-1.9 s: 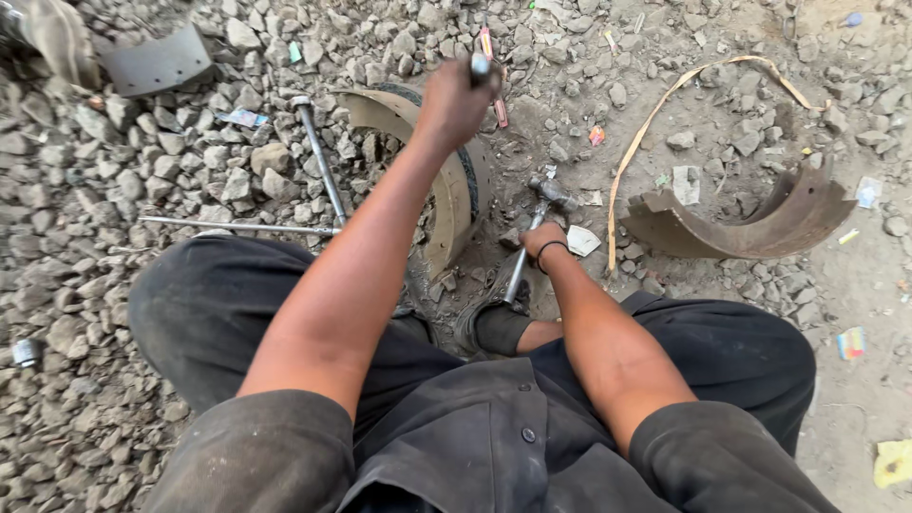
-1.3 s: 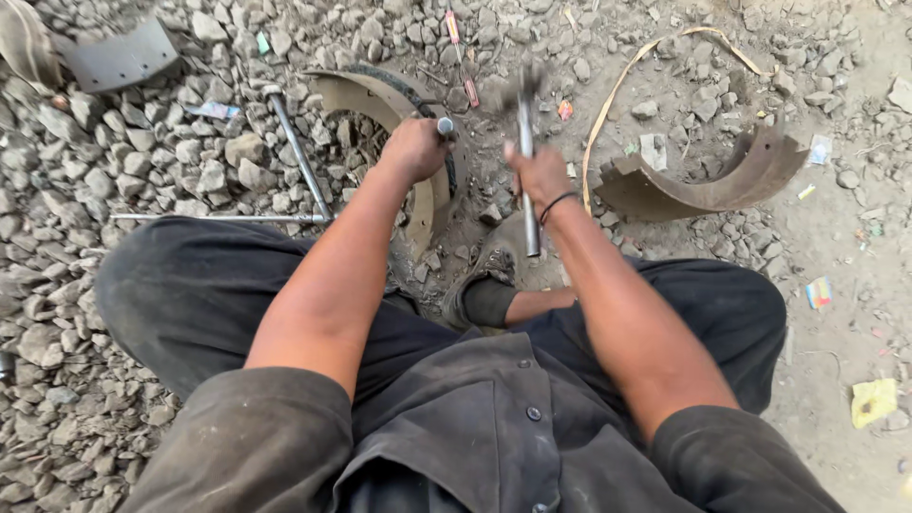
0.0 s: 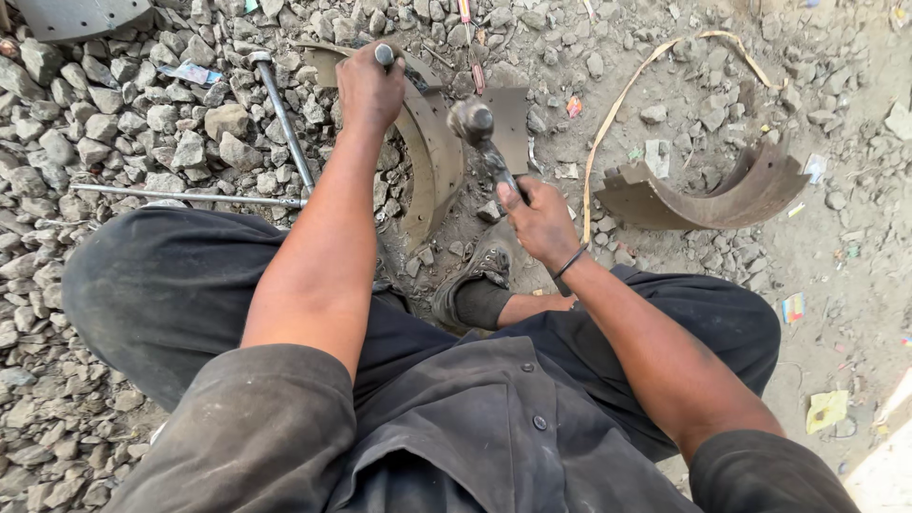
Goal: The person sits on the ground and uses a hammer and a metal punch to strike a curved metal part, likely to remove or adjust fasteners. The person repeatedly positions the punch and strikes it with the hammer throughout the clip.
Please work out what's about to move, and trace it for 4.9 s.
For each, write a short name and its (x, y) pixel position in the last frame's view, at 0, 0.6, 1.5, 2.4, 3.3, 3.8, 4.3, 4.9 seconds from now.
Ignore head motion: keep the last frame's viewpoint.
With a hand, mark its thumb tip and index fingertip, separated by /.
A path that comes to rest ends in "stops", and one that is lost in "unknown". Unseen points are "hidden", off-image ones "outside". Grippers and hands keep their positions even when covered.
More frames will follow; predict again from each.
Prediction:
ball-peen hammer with steel handle: (502, 178) (425, 93) (554, 206) stops
short steel punch: (382, 60) (394, 66) (486, 208) (370, 76) (380, 84) (377, 87) (367, 84) (416, 50)
brake lining plate with holes: (507, 128) (507, 128) (507, 128) outside outside outside hidden hidden
brake lining plate with holes: (410, 68) (410, 68) (410, 68) (410, 68) (410, 68) outside hidden hidden
left hand: (397, 56)/(399, 61) (404, 62)/(398, 54) (489, 217)/(480, 216) (396, 64)/(395, 65) (411, 74)/(408, 72) (405, 75)/(405, 74) (401, 76)/(397, 70) (427, 47)/(429, 45)
right hand: (499, 183)/(509, 208) (449, 110)/(468, 132) (541, 212)/(554, 204) (514, 155)/(514, 164) (486, 52)/(485, 58) (453, 70)/(447, 74) unknown

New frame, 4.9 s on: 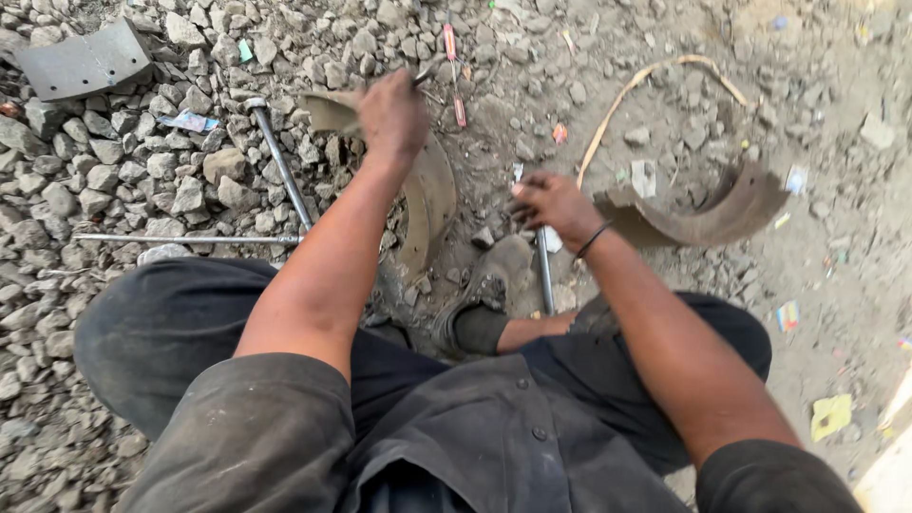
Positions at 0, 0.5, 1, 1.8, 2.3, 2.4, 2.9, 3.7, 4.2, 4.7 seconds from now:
short steel punch: (406, 88) (513, 200) hidden hidden hidden hidden hidden hidden hidden hidden
curved olive-brown brake shoe: (420, 168) (420, 168) (410, 160) (421, 157) (460, 112) (453, 111) (448, 109) (441, 111) (433, 100) (442, 106)
left hand: (416, 85)/(418, 83) (523, 144)/(510, 142) (399, 128)/(381, 158) (421, 147)/(417, 148) (444, 127)/(438, 108) (432, 133)/(426, 118) (434, 115)/(394, 112) (403, 89)/(394, 97) (398, 54)/(371, 69) (376, 186)/(361, 182)
right hand: (516, 191)/(514, 193) (496, 181)/(489, 186) (506, 234)/(507, 229) (500, 242)/(501, 241) (493, 239)/(492, 238) (494, 238)/(495, 237) (504, 234)/(503, 231) (506, 235)/(505, 233) (509, 231)/(510, 229) (538, 193)/(532, 185)

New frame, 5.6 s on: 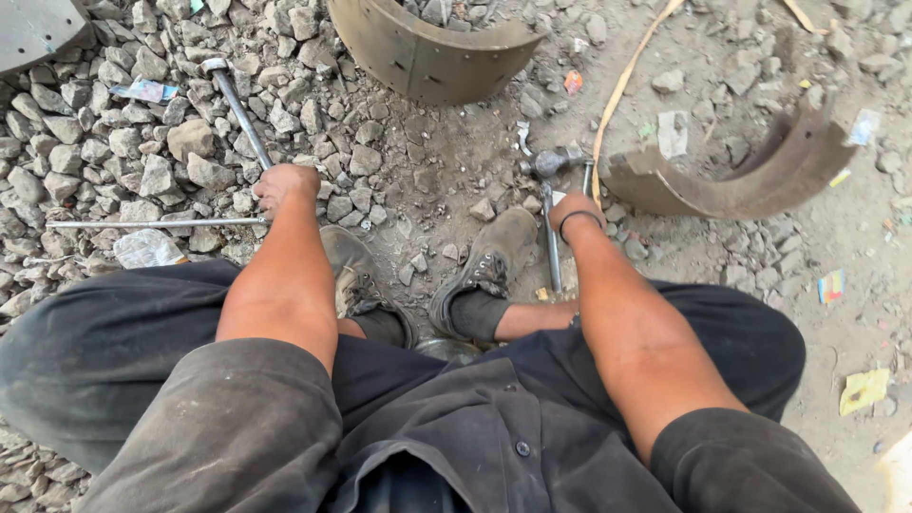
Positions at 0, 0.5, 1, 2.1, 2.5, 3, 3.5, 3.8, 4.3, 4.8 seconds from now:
ball-peen hammer with steel handle: (550, 211) (551, 212) (559, 195) (494, 188) (478, 203) (795, 152) (531, 136) (514, 124) (510, 124) (488, 107)
short steel punch: (586, 188) (581, 210) stops
long steel hex-head bolt: (248, 131) (262, 115) (365, 127) (410, 150) (413, 140) (415, 135) (398, 169) (415, 136) (413, 131) (419, 123)
left hand: (283, 173)/(271, 182) (304, 156)/(294, 166) (381, 141)/(367, 159) (406, 154)/(397, 157) (417, 151)/(413, 170) (426, 163)/(424, 176) (412, 175)/(402, 192) (416, 153)/(412, 173) (421, 150)/(416, 172) (421, 161)/(418, 178)
right hand: (553, 210)/(564, 207) (541, 221)/(561, 217) (529, 145)/(540, 149) (483, 154)/(496, 176) (476, 162)/(488, 185) (675, 10)/(633, 27) (515, 115)/(531, 128) (492, 105)/(509, 117) (509, 77)/(519, 95) (475, 91)/(493, 85)

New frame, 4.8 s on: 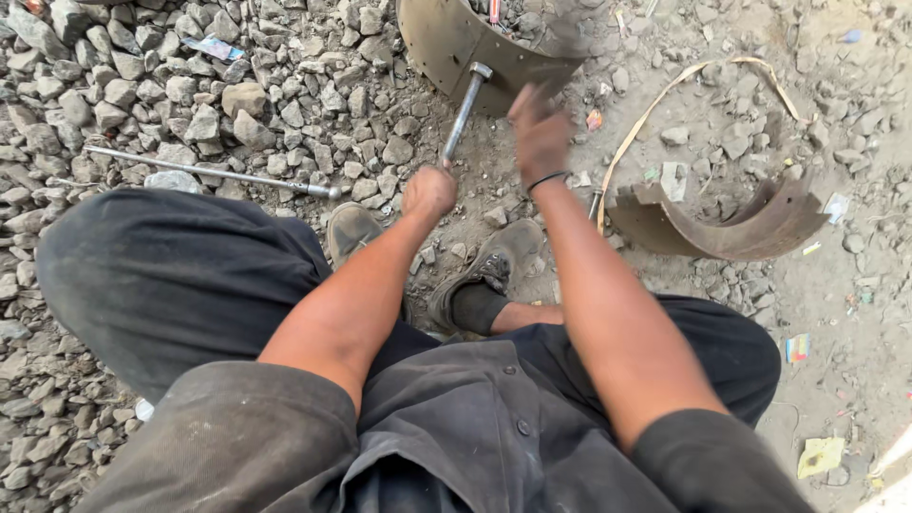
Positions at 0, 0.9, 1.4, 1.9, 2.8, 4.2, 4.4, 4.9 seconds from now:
ball-peen hammer with steel handle: (544, 93) (522, 193) (541, 83) (517, 64) hidden (512, 217) (515, 224) (497, 147)
long steel hex-head bolt: (460, 120) (427, 76) (425, 83) (428, 89) (428, 86) outside outside (373, 6)
left hand: (443, 168)/(435, 185) (405, 105)/(389, 126) (404, 115)/(385, 124) (405, 119)/(390, 133) (407, 116)/(392, 132) outside/(296, 7) (336, 15)/(308, 29) (340, 19)/(314, 32)
right hand: (512, 106)/(527, 105) (500, 199)/(510, 213) (521, 97)/(523, 135) (514, 13)/outside unknown

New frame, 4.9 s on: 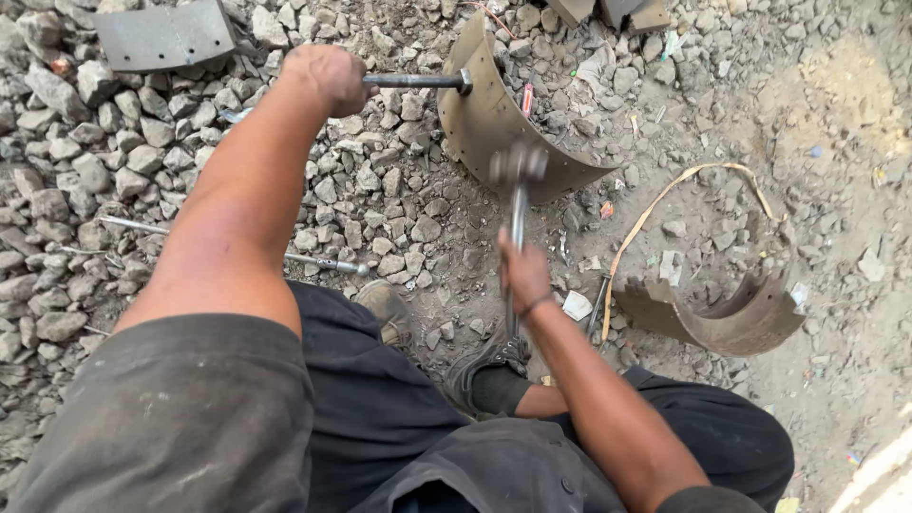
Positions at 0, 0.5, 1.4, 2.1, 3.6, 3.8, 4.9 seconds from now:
ball-peen hammer with steel handle: (517, 225) outside hidden outside (520, 257) (517, 258) (525, 264)
long steel hex-head bolt: (406, 81) (408, 85) (403, 83) (406, 87) (465, 236) (470, 261) (470, 261)
curved olive-brown brake shoe: (502, 147) (502, 147) (502, 147) (502, 147) (502, 147) (502, 147) (486, 132)
left hand: (373, 90)/(343, 97) (375, 99)/(359, 95) (376, 98)/(356, 98) (372, 102)/(354, 106) (448, 262)/(441, 267) (454, 232)/(437, 251) (446, 39)/(437, 53)
right hand: (505, 228)/(507, 254) (580, 26)/(566, 41) unknown

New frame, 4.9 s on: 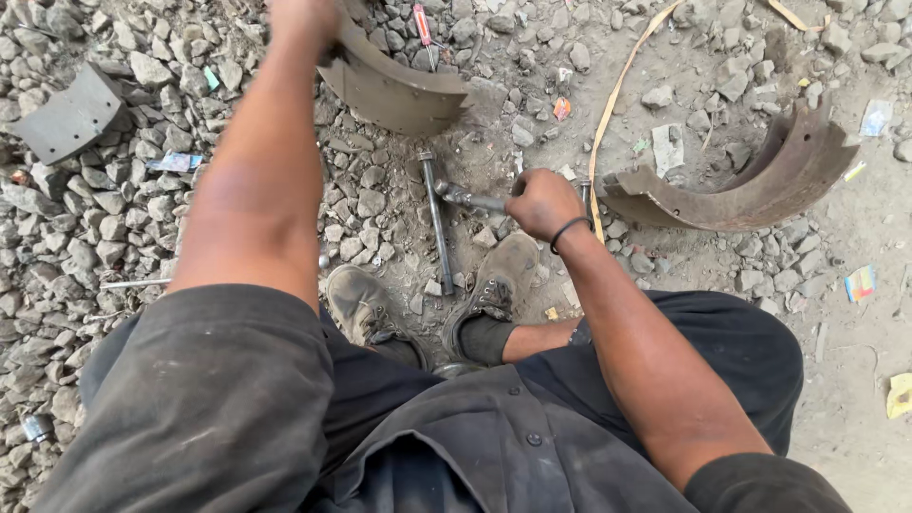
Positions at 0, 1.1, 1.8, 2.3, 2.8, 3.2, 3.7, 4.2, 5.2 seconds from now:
ball-peen hammer with steel handle: (494, 204) (515, 212) (506, 217) (514, 187) (535, 157) (555, 129) outside outside outside
long steel hex-head bolt: (436, 222) (425, 197) (449, 151) (450, 156) (450, 157) (451, 160) (451, 159) (455, 156) (459, 160)
left hand: (327, 1)/(330, 20) (441, 209)/(435, 228) (465, 162)/(461, 186) (469, 161)/(470, 187) (470, 176)/(471, 202) (465, 170)/(467, 204) (469, 176)/(473, 203) (475, 177)/(479, 200) (481, 182)/(478, 201)
right hand: (508, 204)/(518, 200) (528, 227)/(532, 234) (494, 230)/(510, 239) (502, 188)/(518, 212) unknown

